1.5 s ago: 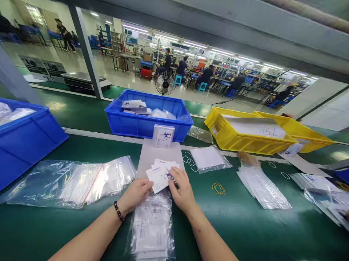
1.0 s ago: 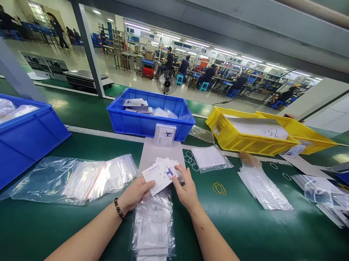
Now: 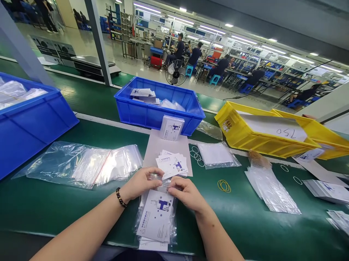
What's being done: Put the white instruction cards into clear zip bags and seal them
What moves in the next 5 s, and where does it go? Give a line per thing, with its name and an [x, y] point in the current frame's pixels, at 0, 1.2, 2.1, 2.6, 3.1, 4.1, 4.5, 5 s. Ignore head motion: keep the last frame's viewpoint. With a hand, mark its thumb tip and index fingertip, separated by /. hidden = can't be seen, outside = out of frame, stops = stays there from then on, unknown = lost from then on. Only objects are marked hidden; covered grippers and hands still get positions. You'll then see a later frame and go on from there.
white instruction card: [156, 214] [151, 224] stops
clear zip bag: [156, 210] [153, 218] hidden hidden hidden hidden hidden hidden
clear zip bag: hidden [127, 162] [150, 209] [153, 209] [153, 210] [157, 212] [157, 211] [154, 207]
left hand: [164, 183]/[163, 178] [137, 157]/[135, 156] [163, 172]/[156, 185] [165, 178]/[159, 188] [165, 180]/[159, 188] [166, 186]/[157, 193] [168, 190]/[157, 197] [159, 175]/[151, 184]
right hand: [167, 190]/[168, 193] [171, 176]/[168, 167] [166, 183]/[158, 171] [167, 182]/[165, 189] [167, 182]/[166, 191] [160, 190]/[170, 195] [167, 187]/[172, 199] [165, 186]/[160, 186]

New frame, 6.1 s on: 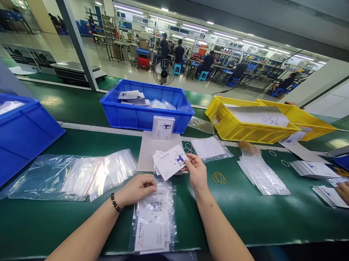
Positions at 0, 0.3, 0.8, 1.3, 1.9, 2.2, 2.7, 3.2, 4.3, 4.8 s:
white instruction card: [171, 162] [164, 187] [155, 215] [153, 217] [149, 225] stops
white instruction card: hidden [169, 162] [169, 162] [169, 162] [169, 162] [169, 162] [169, 162] [169, 162] [167, 163] [161, 161]
clear zip bag: hidden hidden hidden hidden [122, 165] [120, 171] [150, 209] stops
left hand: [156, 187]/[154, 192] [158, 185]/[155, 191] [158, 182]/[155, 183] [158, 183]/[155, 187] [129, 167]/[124, 171] [129, 168]/[126, 174] [158, 175]/[153, 188] [159, 184]/[151, 193] [153, 174]/[154, 179] [154, 173]/[152, 182]
right hand: [185, 159]/[186, 155] [175, 171]/[173, 171] [164, 186]/[162, 185] [160, 184]/[163, 187] [164, 181]/[160, 180] [159, 185]/[156, 186] [161, 184]/[153, 177] [162, 181]/[164, 193] [175, 169]/[174, 164] [177, 166]/[178, 157]

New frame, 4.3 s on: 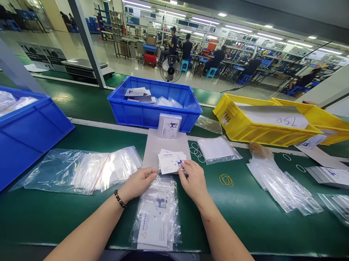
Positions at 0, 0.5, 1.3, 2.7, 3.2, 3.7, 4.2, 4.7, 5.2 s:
white instruction card: [173, 162] [167, 161] [160, 213] [155, 224] stops
clear zip bag: [156, 207] [156, 209] [159, 210] [157, 218] [157, 218] hidden hidden hidden hidden
clear zip bag: hidden hidden hidden [126, 161] [147, 179] [154, 207] stops
left hand: [159, 173]/[159, 178] [159, 173]/[157, 181] [163, 186]/[161, 191] [136, 162]/[130, 163] [150, 171]/[147, 176] [162, 175]/[158, 188] [163, 178]/[158, 189] [159, 178]/[149, 186] [155, 181]/[144, 188]
right hand: [181, 169]/[180, 163] [182, 166]/[184, 157] [170, 190]/[167, 190] [169, 180]/[165, 178] [162, 186]/[159, 178] [162, 186]/[157, 176] [165, 186]/[162, 190] [160, 187]/[160, 180] [167, 199]/[172, 206]

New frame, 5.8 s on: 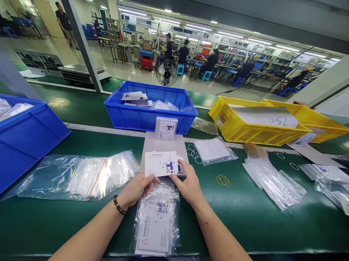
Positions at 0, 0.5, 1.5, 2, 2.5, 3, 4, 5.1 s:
white instruction card: [161, 164] [167, 170] [168, 174] [161, 197] [154, 221] [156, 216] [151, 217] [150, 220]
left hand: [157, 172]/[159, 184] [159, 182]/[150, 199] [156, 191]/[155, 195] [158, 188]/[158, 195] [159, 183]/[159, 190] [158, 181]/[153, 186] [153, 177]/[149, 183] [157, 183]/[153, 187]
right hand: [173, 174]/[176, 160] [181, 180]/[176, 174] [186, 168]/[182, 166] [175, 179]/[173, 180] [164, 201]/[160, 198] [164, 190]/[164, 181] [164, 181]/[168, 187] [162, 185]/[165, 189]

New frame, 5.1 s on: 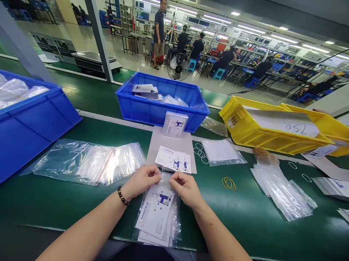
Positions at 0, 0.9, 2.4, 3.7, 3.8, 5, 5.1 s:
clear zip bag: hidden [129, 157] [158, 200] [157, 205] [157, 205] [157, 202] [158, 202]
left hand: [164, 177]/[160, 181] [137, 161]/[131, 162] [169, 178]/[162, 186] [167, 180]/[159, 189] [167, 181]/[158, 190] [157, 159]/[156, 169] [157, 160]/[157, 171]
right hand: [169, 180]/[171, 185] [145, 232]/[143, 192] [168, 178]/[164, 185] [171, 179]/[172, 191] [172, 178]/[172, 189] [175, 173]/[174, 167] [177, 172]/[177, 163]

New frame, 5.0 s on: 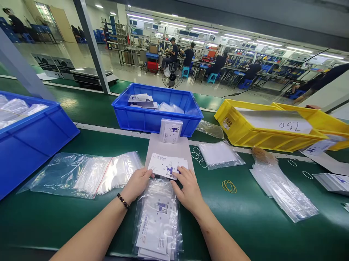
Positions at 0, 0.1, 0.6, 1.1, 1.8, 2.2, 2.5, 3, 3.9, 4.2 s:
white instruction card: [164, 166] [164, 166] [175, 171] [158, 227] [157, 226] [156, 230] [154, 242] outside hidden hidden
clear zip bag: [156, 212] [156, 212] [157, 219] [158, 221] [157, 221] [157, 219] [155, 229] outside hidden hidden
stack of bagged cards: [157, 225] [157, 225] [157, 225] [157, 225] [157, 225] [157, 225] [157, 240] outside [178, 239] [181, 231]
left hand: [153, 167]/[153, 177] [154, 168]/[154, 179] [160, 193]/[158, 198] [163, 187]/[163, 186] [165, 189]/[161, 192] [147, 200]/[145, 196] outside outside [164, 217]/[146, 181] [165, 208]/[161, 183]
right hand: [173, 180]/[172, 173] [175, 178]/[174, 170] [191, 169]/[191, 164] [169, 196]/[171, 200] [167, 188]/[169, 193] [163, 191]/[160, 192] [162, 197]/[159, 186] [174, 233]/[180, 198] [189, 222]/[196, 188] [187, 215]/[198, 185]

